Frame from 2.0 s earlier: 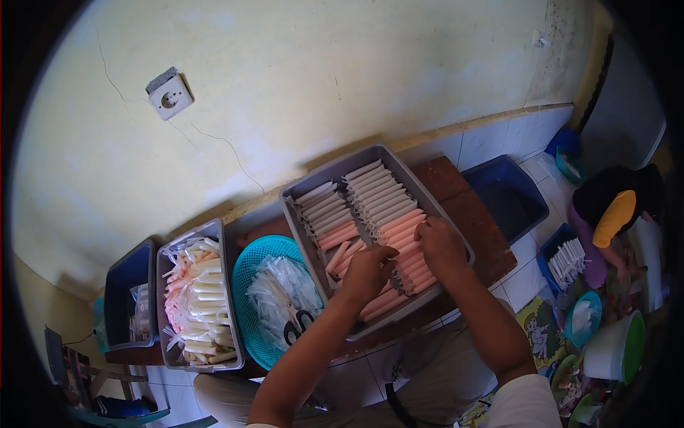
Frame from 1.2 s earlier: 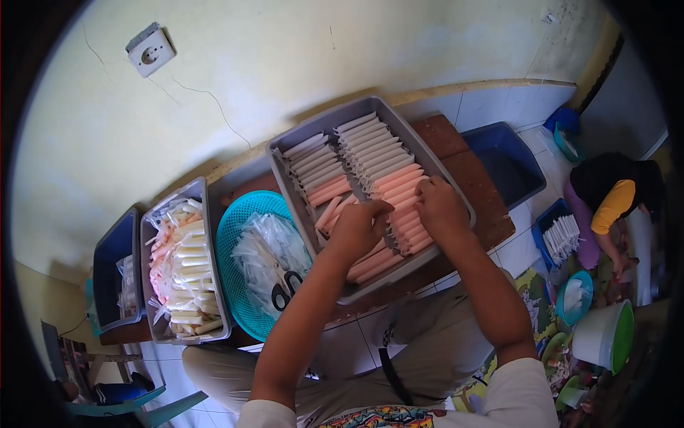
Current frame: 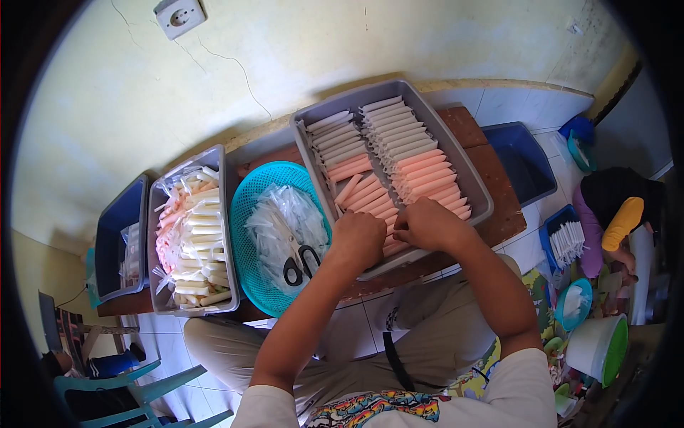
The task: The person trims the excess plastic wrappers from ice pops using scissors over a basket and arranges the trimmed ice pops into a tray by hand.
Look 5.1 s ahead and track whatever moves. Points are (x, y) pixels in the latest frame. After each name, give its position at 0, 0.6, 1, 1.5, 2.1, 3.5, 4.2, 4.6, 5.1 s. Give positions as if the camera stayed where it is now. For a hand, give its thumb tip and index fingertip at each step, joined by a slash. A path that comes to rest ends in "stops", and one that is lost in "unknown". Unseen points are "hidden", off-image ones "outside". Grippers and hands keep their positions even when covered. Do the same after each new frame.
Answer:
black-handled scissors: (294, 247) (294, 247) (294, 247) (294, 247) (294, 247) (294, 247) (288, 262) (292, 243) (279, 246)
pink ice pop: (389, 231) (378, 206) (358, 204) (302, 212) (260, 230) (250, 223) (247, 228) (225, 225) (217, 222)
left hand: (372, 246)/(369, 238) (382, 201)/(373, 193) (361, 205)/(352, 190) (312, 220)/(302, 205) (269, 236)/(262, 225) (246, 240)/(240, 221) (246, 243)/(239, 227) (224, 240)/(216, 224) (217, 235)/(209, 221)
right hand: (398, 238)/(400, 231) (386, 220)/(382, 208) (361, 219)/(359, 207) (297, 214)/(296, 196) (259, 217)/(262, 210) (267, 231)/(271, 210) (293, 269)/(293, 228) (300, 271)/(294, 227) (285, 287)/(277, 230)

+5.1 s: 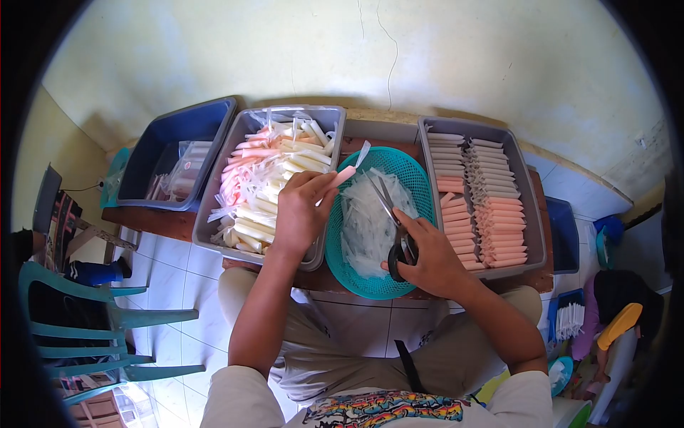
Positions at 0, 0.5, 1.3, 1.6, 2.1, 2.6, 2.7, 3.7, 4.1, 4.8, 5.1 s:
black-handled scissors: (398, 226) (394, 221) (393, 229) (394, 229) (389, 225) (372, 216) (371, 217) (396, 235) stops
pink ice pop: (341, 178) (352, 186) (354, 193) (353, 193) (348, 179) (349, 182) (349, 182) (420, 206) (494, 212) (508, 234) (506, 233)
left hand: (334, 190)/(333, 172) (341, 198)/(344, 180) (346, 202)/(358, 184) (343, 203)/(358, 186) (343, 195)/(346, 170) (350, 195)/(347, 163) (352, 196)/(349, 164) (422, 214)/(410, 186) (484, 208)/(478, 192) (490, 238)/(492, 228) (488, 247)/(492, 231)
right hand: (387, 266)/(398, 210) (384, 262)/(393, 205) (380, 263)/(393, 210) (379, 264)/(393, 213) (374, 256)/(387, 207) (378, 253)/(377, 217) (376, 254)/(376, 218) (427, 234)/(431, 220) (499, 231)/(499, 215) (523, 235)/(521, 230) (521, 232)/(519, 230)

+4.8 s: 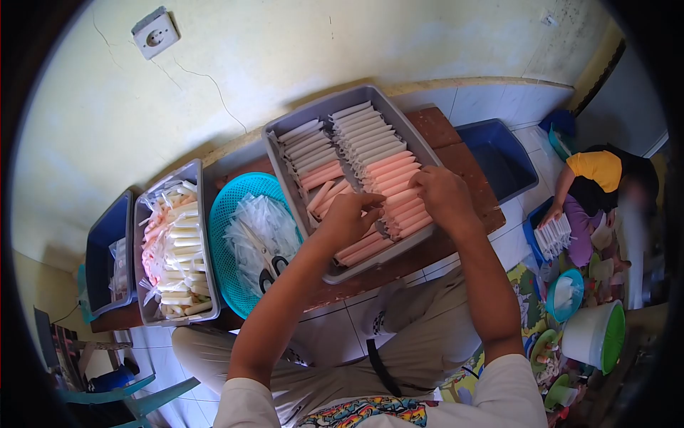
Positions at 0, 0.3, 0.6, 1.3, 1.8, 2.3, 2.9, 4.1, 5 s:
pink ice pop: (401, 196) (399, 195) (398, 197) hidden hidden hidden hidden hidden (379, 203)
pink ice pop: hidden hidden hidden hidden hidden (331, 183) (334, 185) (256, 194) (219, 249)
left hand: (380, 211)/(381, 198) (382, 221)/(383, 201) (379, 228)/(383, 200) (331, 197)/(338, 178) (321, 192)/(327, 182) (319, 193)/(318, 195) (331, 188)/(322, 185) (261, 203)/(253, 187) (220, 263)/(212, 239)
right hand: (421, 188)/(416, 184) (418, 185)/(416, 185) (417, 184)/(414, 185) (376, 193)/(375, 180) (349, 180)/(342, 165) (339, 188)/(330, 176) (333, 192)/(327, 181) (266, 209)/(267, 183) (226, 223)/(230, 222)

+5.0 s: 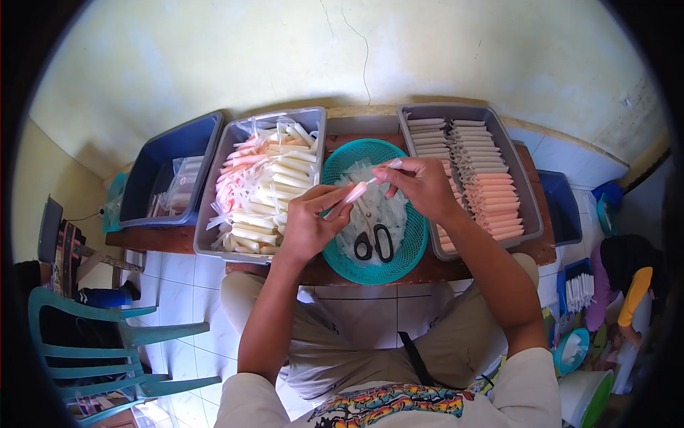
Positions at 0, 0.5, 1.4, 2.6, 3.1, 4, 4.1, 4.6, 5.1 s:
black-handled scissors: (370, 226) (370, 226) (364, 213) (384, 207) (384, 204) (384, 210) (383, 210) (385, 213) (372, 216)
pink ice pop: (355, 194) (352, 189) (345, 190) (319, 171) (343, 180) (349, 186) stops
left hand: (345, 209)/(353, 182) (346, 203)/(349, 180) (342, 202)/(341, 181) (316, 182)/(310, 162) (336, 193)/(338, 172) (342, 200)/(352, 176) (342, 201)/(353, 177) (342, 201)/(355, 178) (341, 200)/(345, 179)
right hand: (381, 171)/(375, 173) (379, 171)/(374, 169) (363, 249)/(371, 211) (378, 255)/(381, 194) (374, 248)/(377, 187) (373, 248)/(379, 190) (373, 248)/(380, 191) (368, 246)/(380, 195) (356, 240)/(373, 195)

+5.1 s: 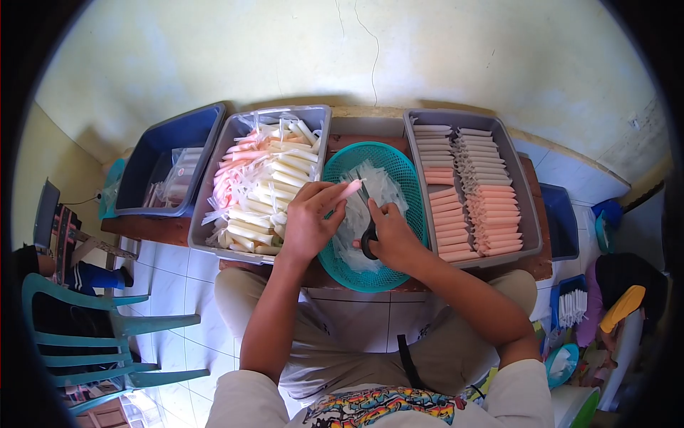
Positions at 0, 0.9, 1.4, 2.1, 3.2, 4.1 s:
pink ice pop: (348, 190) (350, 194) (364, 199) (429, 206) (503, 226) (500, 227)
left hand: (341, 204)/(346, 183) (349, 206)/(349, 182) (367, 209)/(360, 177) (413, 212)/(409, 196) (488, 236)/(489, 225) (483, 243)/(489, 225)
right hand: (353, 245)/(373, 199) (364, 248)/(371, 208) (369, 225)/(374, 214) (447, 216)/(445, 200) (522, 221)/(517, 222) (520, 218)/(515, 223)

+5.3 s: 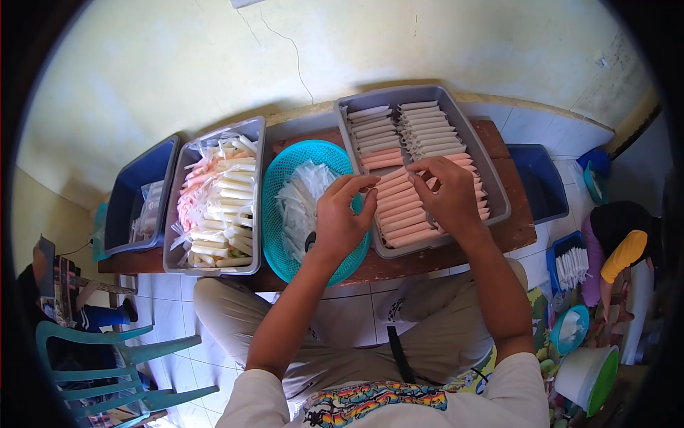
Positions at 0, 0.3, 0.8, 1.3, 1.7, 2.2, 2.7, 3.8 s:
pink ice pop: hidden hidden hidden (400, 170) (400, 172) (401, 163) (404, 163) (398, 151)
left hand: (374, 194)/(375, 180) (372, 194)/(374, 181) (386, 182)/(392, 177) (384, 178)/(383, 180) (384, 181)/(382, 182) (385, 178)/(386, 177) (394, 166)/(398, 157) (392, 162)/(375, 115)
right hand: (413, 178)/(413, 169) (399, 178)/(399, 166) (414, 162)/(409, 151) (405, 165)/(397, 165) (411, 171)/(401, 172) (408, 170)/(400, 168) (405, 167)/(406, 162) (395, 156)/(408, 154)

